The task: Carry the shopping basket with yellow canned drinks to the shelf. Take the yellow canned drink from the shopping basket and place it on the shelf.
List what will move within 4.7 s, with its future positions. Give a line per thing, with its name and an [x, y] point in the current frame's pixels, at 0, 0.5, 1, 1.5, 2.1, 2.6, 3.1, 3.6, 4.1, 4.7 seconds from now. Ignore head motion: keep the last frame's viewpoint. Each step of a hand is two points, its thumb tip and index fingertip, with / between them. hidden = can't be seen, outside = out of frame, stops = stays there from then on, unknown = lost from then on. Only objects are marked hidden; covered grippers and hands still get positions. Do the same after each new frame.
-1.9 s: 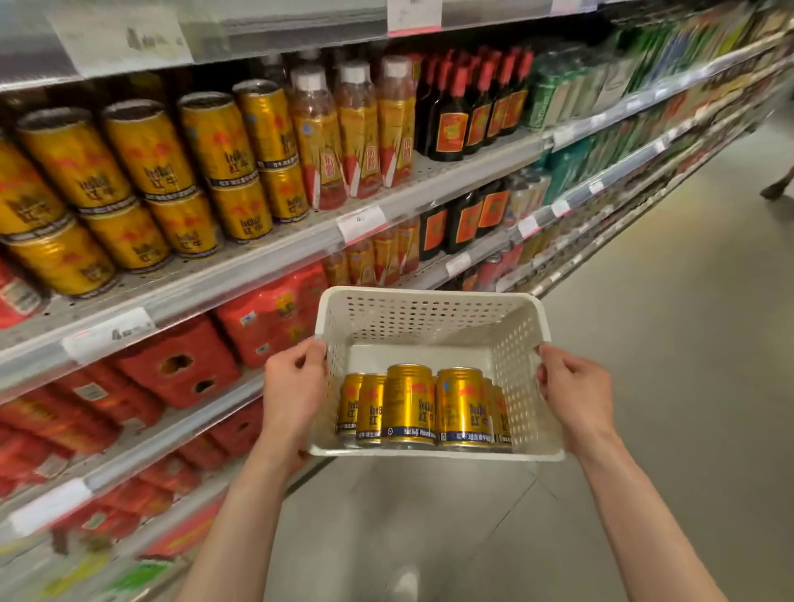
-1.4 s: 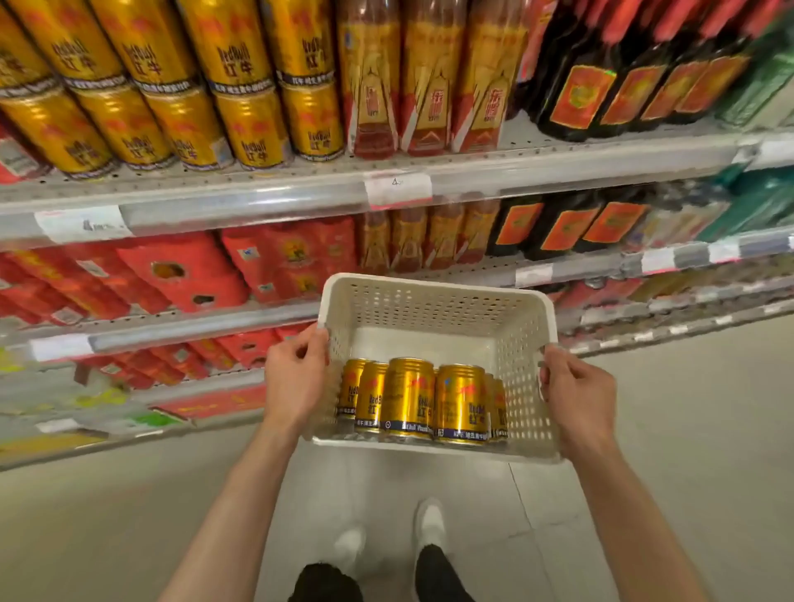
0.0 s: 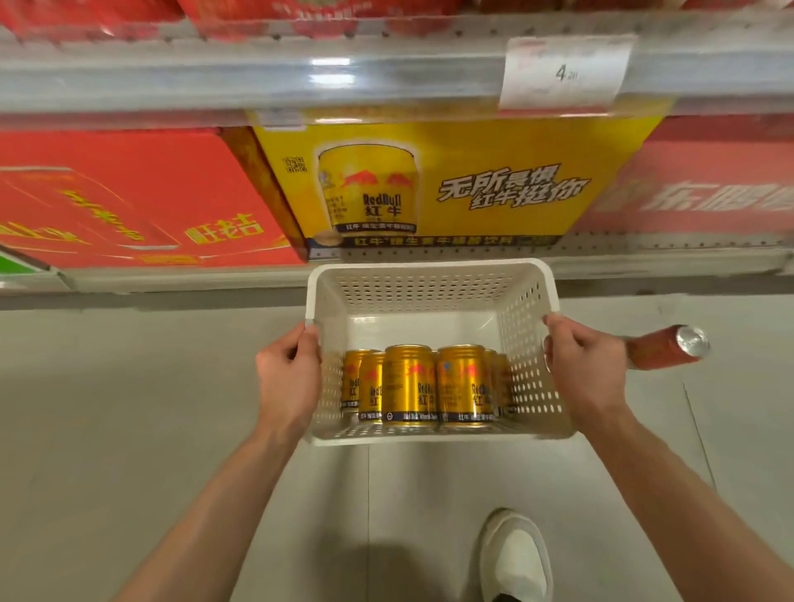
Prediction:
yellow Red Bull can: [409, 386] [409, 386] [409, 386] [409, 386] [411, 387] [410, 388] [423, 331] hidden hidden hidden
yellow Red Bull can: [464, 386] [464, 386] [464, 386] [464, 386] [456, 389] [463, 385] [538, 294] hidden hidden hidden
left hand: [311, 328]/[317, 362] [328, 334]/[338, 358] [332, 337]/[338, 367] [340, 335]/[332, 321] [423, 383]/[408, 355] [421, 387]/[401, 359] [437, 337]/[393, 294] unknown
right hand: [554, 322]/[535, 338] [529, 332]/[513, 349] [531, 332]/[520, 359] [540, 310]/[553, 299] [445, 389]/[464, 357] [458, 389]/[478, 360] [532, 309]/[575, 257] unknown

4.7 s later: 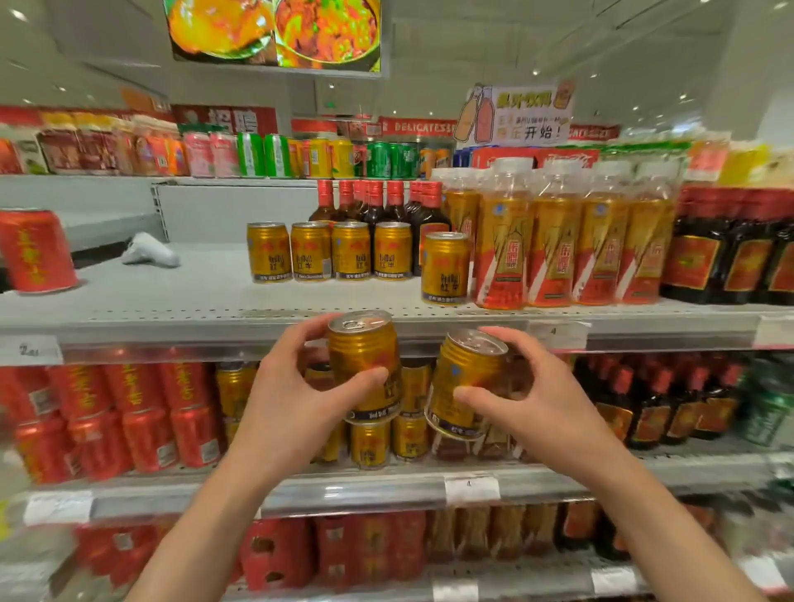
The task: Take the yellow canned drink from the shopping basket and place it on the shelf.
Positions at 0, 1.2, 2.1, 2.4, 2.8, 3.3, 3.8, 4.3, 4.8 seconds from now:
yellow Red Bull can: [365, 367] [337, 267] [351, 264] [355, 258] stops
yellow Red Bull can: [465, 384] [399, 269] stops
left hand: [381, 374]/[344, 313] [345, 264]/[332, 227] [355, 261]/[334, 216] [336, 284]/[322, 257] [351, 458]/[344, 445] outside outside outside outside
right hand: [456, 391]/[477, 326] [385, 267]/[403, 233] [389, 262]/[409, 229] [427, 291]/[437, 264] [512, 454]/[511, 443] outside outside outside outside

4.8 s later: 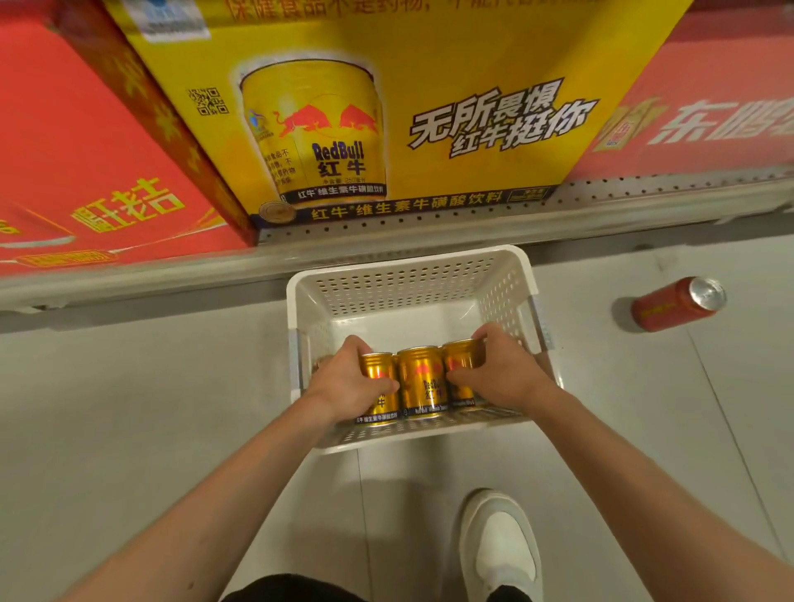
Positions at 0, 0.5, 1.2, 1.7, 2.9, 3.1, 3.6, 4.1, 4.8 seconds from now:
yellow Red Bull can: [378, 387] [368, 344] hidden hidden hidden hidden hidden hidden hidden
yellow Red Bull can: [465, 372] [476, 332] hidden hidden hidden hidden hidden hidden hidden
left hand: [397, 382]/[372, 356] [392, 344]/[352, 301] unknown
right hand: [450, 374]/[469, 341] [464, 331]/[487, 285] unknown

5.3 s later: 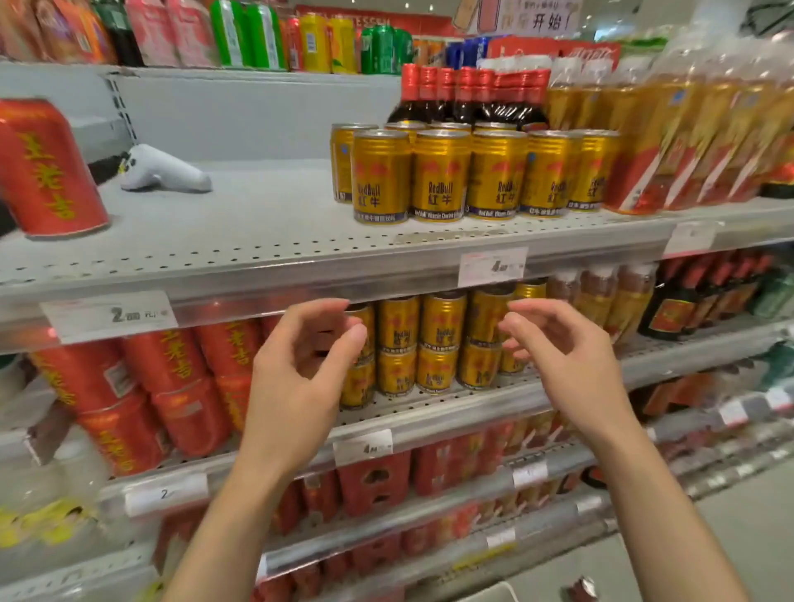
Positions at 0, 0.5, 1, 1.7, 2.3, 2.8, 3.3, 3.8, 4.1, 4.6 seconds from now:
left hand: [359, 330]/[349, 310] [403, 466]/[399, 454] [506, 532]/[496, 524] outside outside outside outside outside outside outside
right hand: [512, 319]/[507, 308] [574, 472]/[571, 465] [635, 516]/[630, 512] outside outside outside outside outside outside outside/[561, 579]

